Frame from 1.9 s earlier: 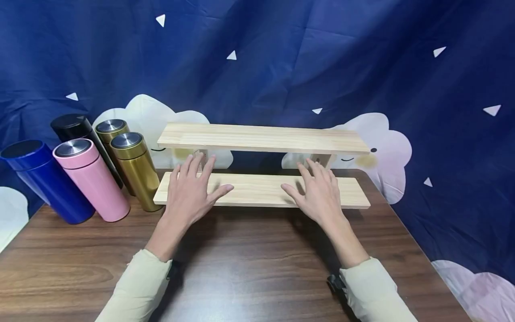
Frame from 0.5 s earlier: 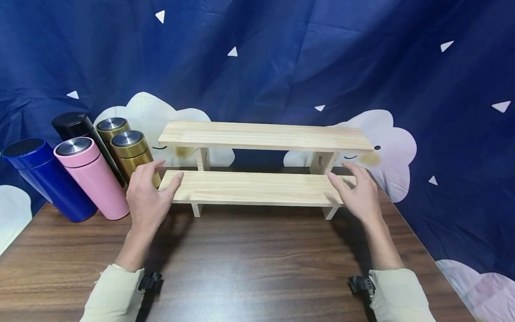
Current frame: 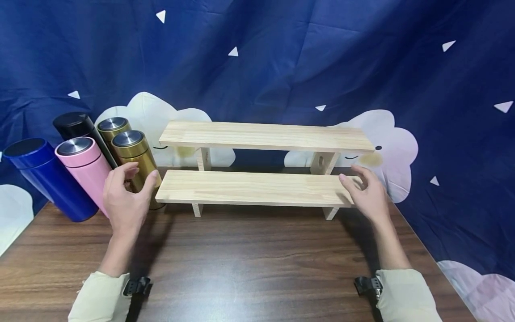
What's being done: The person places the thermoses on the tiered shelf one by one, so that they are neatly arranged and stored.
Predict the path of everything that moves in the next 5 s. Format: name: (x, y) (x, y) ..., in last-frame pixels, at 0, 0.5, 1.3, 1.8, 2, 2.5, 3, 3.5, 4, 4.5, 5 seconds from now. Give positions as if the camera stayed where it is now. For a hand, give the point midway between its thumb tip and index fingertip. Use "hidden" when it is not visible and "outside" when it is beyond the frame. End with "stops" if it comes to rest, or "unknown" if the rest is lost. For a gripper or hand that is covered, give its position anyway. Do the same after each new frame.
left hand: (152, 167) (125, 170) (97, 171) (92, 168) (90, 168) (93, 167) (93, 166) (93, 167) (93, 164) (98, 163) (102, 160)
right hand: (352, 171) (358, 174) (368, 182) (367, 187) (365, 190) (369, 192) stops

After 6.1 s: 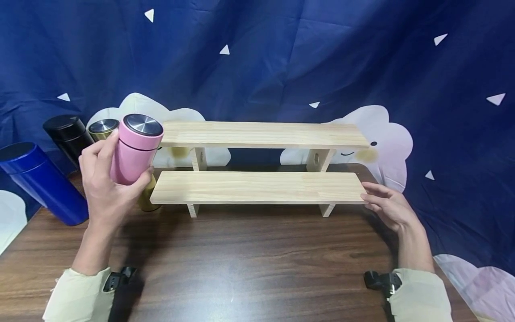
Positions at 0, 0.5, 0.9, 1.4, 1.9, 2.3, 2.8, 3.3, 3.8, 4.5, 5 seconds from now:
pink thermos: (131, 161) (156, 152) (172, 150) (191, 145) (205, 136) (217, 132) (238, 126) (262, 120) (283, 110) (300, 95) (307, 87)
left hand: (141, 150) (164, 142) (182, 140) (202, 137) (215, 132) (227, 125) (248, 120) (271, 113) (291, 108) (307, 87) (311, 77)

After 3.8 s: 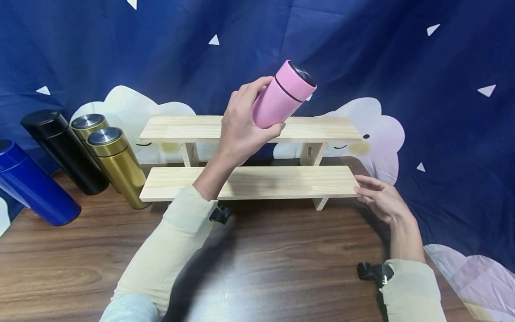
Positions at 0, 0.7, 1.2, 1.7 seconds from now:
pink thermos: (274, 104) (292, 88) (299, 80) (300, 73)
left hand: (283, 101) (299, 79) (304, 69) (305, 62)

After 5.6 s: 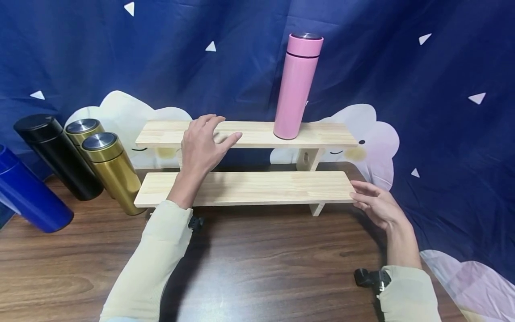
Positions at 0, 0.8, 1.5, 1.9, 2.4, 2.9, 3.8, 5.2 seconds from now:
gold thermos: (116, 174) (116, 174) (116, 174) (116, 174) (116, 174) (115, 171) (117, 168) (135, 157)
left hand: (238, 127) (209, 141) (152, 142) (121, 151) (106, 153) (111, 154) (112, 154) (143, 138)

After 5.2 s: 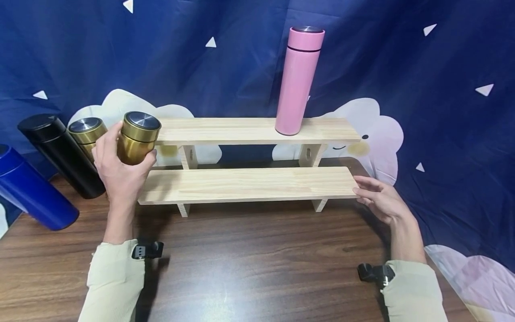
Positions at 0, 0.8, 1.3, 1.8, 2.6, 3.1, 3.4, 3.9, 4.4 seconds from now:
gold thermos: (133, 156) (152, 151) (167, 151) (183, 143) (210, 125) (222, 110) (229, 102) (243, 86) (248, 79)
left hand: (144, 137) (168, 135) (187, 133) (210, 126) (239, 110) (253, 96) (258, 87) (265, 70) (260, 59)

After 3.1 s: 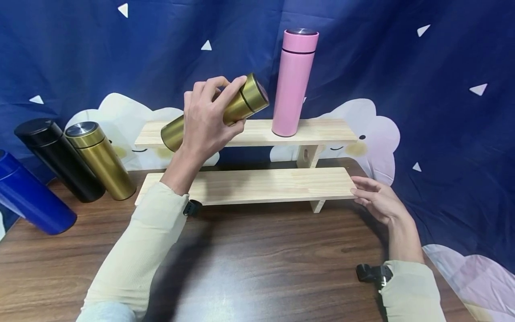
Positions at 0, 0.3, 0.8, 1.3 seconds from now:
gold thermos: (216, 113) (222, 105) (236, 89) (241, 82)
left hand: (248, 98) (253, 89) (260, 73) (255, 62)

